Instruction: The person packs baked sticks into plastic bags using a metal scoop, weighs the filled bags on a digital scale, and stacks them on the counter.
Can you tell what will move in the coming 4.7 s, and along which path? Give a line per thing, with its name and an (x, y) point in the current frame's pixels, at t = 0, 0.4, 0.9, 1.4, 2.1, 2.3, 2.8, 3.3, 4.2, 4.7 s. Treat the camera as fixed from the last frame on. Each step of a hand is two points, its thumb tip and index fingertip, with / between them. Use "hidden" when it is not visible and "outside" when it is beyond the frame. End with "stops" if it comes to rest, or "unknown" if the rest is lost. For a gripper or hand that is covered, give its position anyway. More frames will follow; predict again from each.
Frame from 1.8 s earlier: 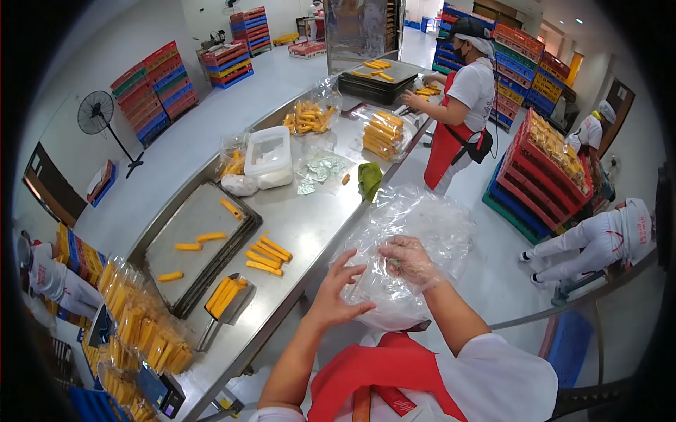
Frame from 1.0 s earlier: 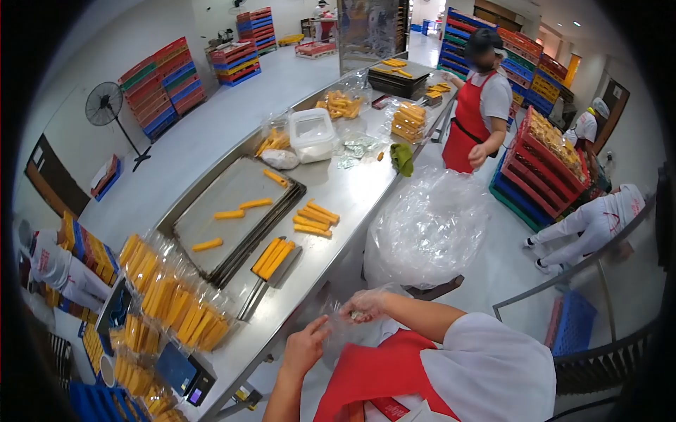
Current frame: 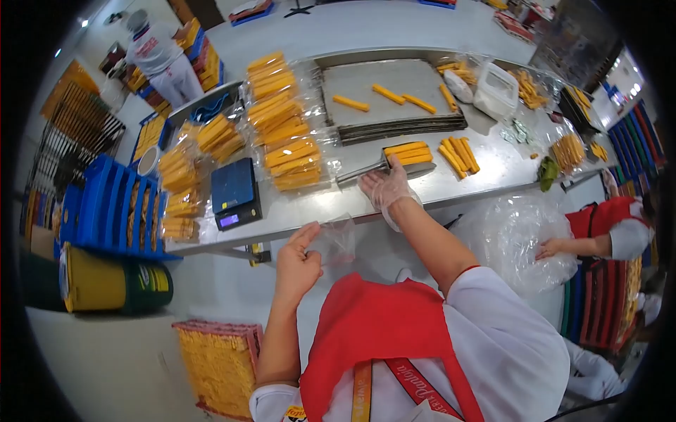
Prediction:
metal scoop: (399, 161) (406, 171) (464, 197) (444, 182) (438, 187) (439, 192) (442, 170) (424, 163) (423, 157) (420, 156)
clear plastic bag: (336, 241) (379, 191) (390, 172) (409, 173) (411, 175) (396, 173) (329, 195) (225, 201) (225, 187) (225, 187)
bunch of baked sticks: (408, 154) (407, 156) (457, 189) (420, 177) (427, 180) (396, 172) (327, 199) (217, 199) (224, 183) (224, 183)
left hand: (311, 255)/(319, 228) (356, 206)/(361, 175) (403, 190)/(408, 164) (441, 197)/(438, 171) (419, 190)/(429, 169) (431, 192)/(439, 173) (336, 217)/(317, 193) (209, 200)/(219, 184) (192, 184)/(205, 156) (199, 183)/(215, 154)
right hand: (385, 158)/(368, 170) (412, 176)/(404, 180) (496, 196)/(492, 202) (454, 190)/(458, 201) (469, 191)/(467, 185) (455, 185)/(456, 176) (464, 173)/(458, 171) (441, 165)/(441, 158) (435, 155)/(433, 162) (437, 152)/(433, 159)

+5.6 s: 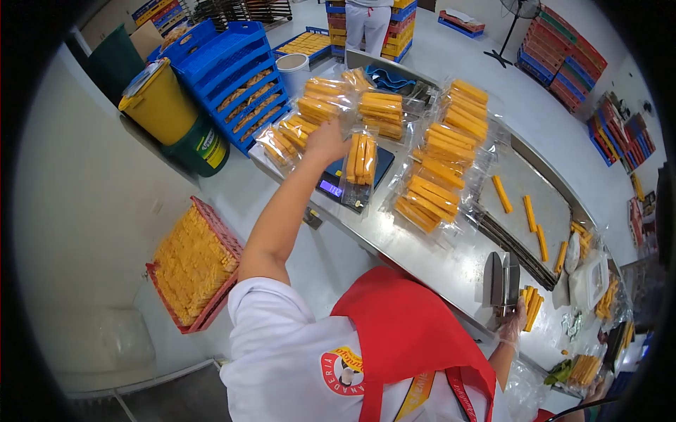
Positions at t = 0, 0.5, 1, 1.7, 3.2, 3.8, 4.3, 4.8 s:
metal scoop: (506, 282) (506, 282) (506, 283) (504, 279) (490, 268) stops
clear plastic bag: (360, 164) (363, 164) (299, 133) (307, 128) stops
bunch of baked sticks: (361, 158) (365, 160) (299, 128) (307, 128) stops
pair of baked sticks: (515, 204) (515, 204) (515, 204) (515, 204) (518, 283) (507, 282) stops
baked stick: (542, 243) (542, 243) (542, 243) (542, 243) (542, 243) (539, 232) (531, 241) (502, 275)
left hand: (349, 142)/(341, 117) (378, 166)/(352, 133) (304, 121)/(294, 113) (354, 106)/(339, 87) (478, 283)/(485, 266) (476, 282)/(493, 269) stops
right hand: (525, 298)/(519, 295) (522, 299)/(517, 295) (523, 299)/(517, 295) (511, 295)/(506, 293) (525, 281)/(520, 281) (544, 242)/(545, 246) (536, 256)/(538, 252) (513, 287)/(517, 277)

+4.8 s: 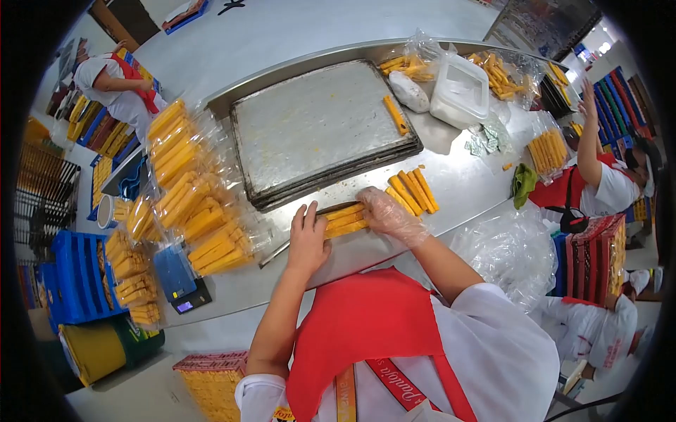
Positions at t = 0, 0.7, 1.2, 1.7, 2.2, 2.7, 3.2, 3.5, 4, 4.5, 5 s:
baked stick: (395, 114) (394, 112) (393, 111) (396, 114) (395, 112) (340, 215) (340, 213) (340, 213) (340, 213) hidden hidden
pair of baked sticks: (414, 191) (414, 191) (414, 191) (414, 191) (414, 191) (414, 191) (417, 184) (416, 182) (419, 175) (344, 215) (341, 214)
right hand: (364, 211)/(359, 198) (400, 131)/(403, 125) (402, 132)/(401, 127) (345, 144)/(339, 130) (402, 124)/(411, 125) (363, 231)/(351, 220) (424, 191)/(433, 179) (426, 195)/(429, 189) (427, 192)/(433, 180) (368, 222)/(361, 212) (433, 198)/(442, 185)

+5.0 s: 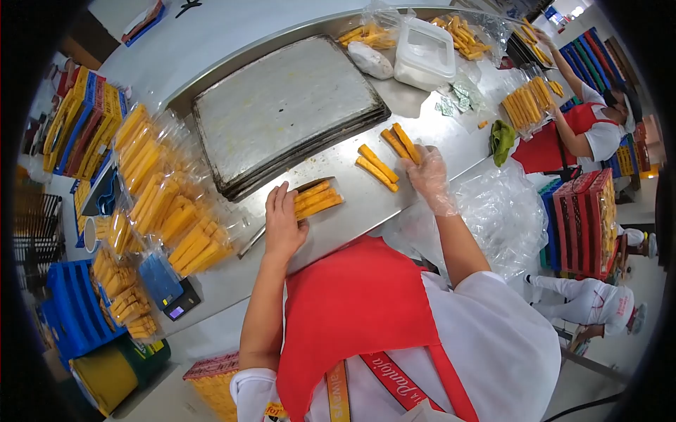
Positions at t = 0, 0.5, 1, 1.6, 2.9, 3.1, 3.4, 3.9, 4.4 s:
small pile of baked sticks: (391, 157) (403, 143) (403, 149) stops
left hand: (301, 222)/(295, 192) (311, 222)/(305, 188) (449, 304)/(480, 286) (461, 380)/(483, 381) outside outside outside outside outside
right hand: (407, 162)/(415, 148) (405, 166)/(426, 136) (476, 352)/(487, 350) outside outside outside outside outside outside

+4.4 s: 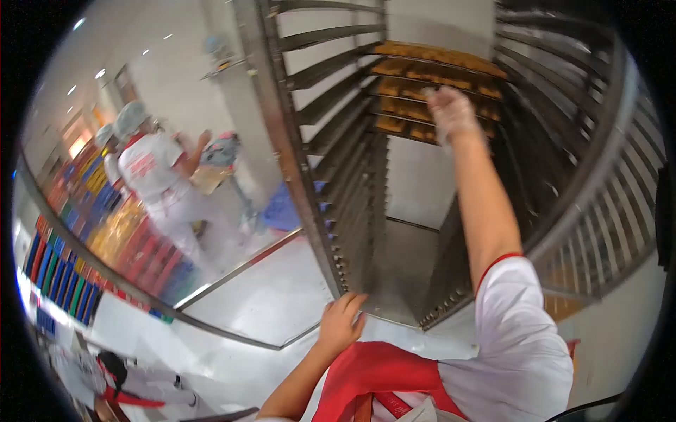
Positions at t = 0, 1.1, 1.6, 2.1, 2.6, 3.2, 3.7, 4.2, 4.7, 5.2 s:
baking tray of sticks: (438, 57) (442, 124) hidden hidden hidden hidden hidden hidden hidden hidden
left hand: (363, 315)/(364, 298) outside outside unknown
right hand: (446, 86)/(439, 89) (440, 140)/(460, 122) outside unknown

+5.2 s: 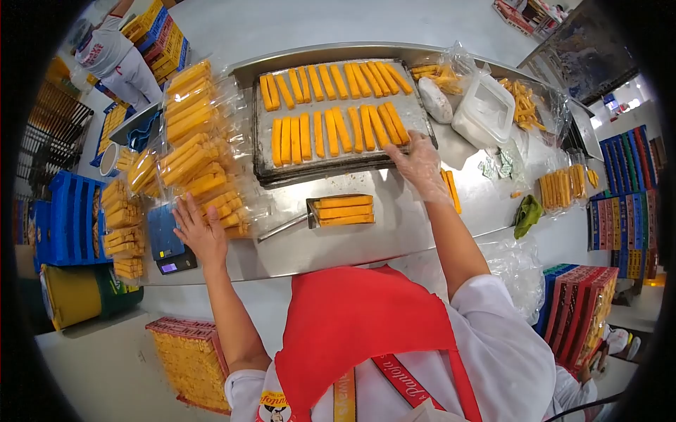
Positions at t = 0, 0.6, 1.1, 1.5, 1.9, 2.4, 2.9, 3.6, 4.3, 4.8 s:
handful of baked sticks: (390, 124) (390, 118) (358, 212) (342, 211) stops
small sachet: hidden hidden hidden hidden (483, 172) (506, 194) hidden hidden (543, 340) (504, 294)
clear plastic bag: hidden hidden hidden hidden hidden hidden hidden (480, 291) (535, 342) (443, 287)
right hand: (396, 147)/(410, 134) (384, 137)/(402, 136) (385, 226)/(375, 197) (381, 210)/(384, 188) (479, 175)/(483, 170) (497, 191)/(495, 193) (541, 283)/(540, 283) (476, 294)/(474, 292) (550, 331)/(545, 332) (511, 279)/(504, 280)

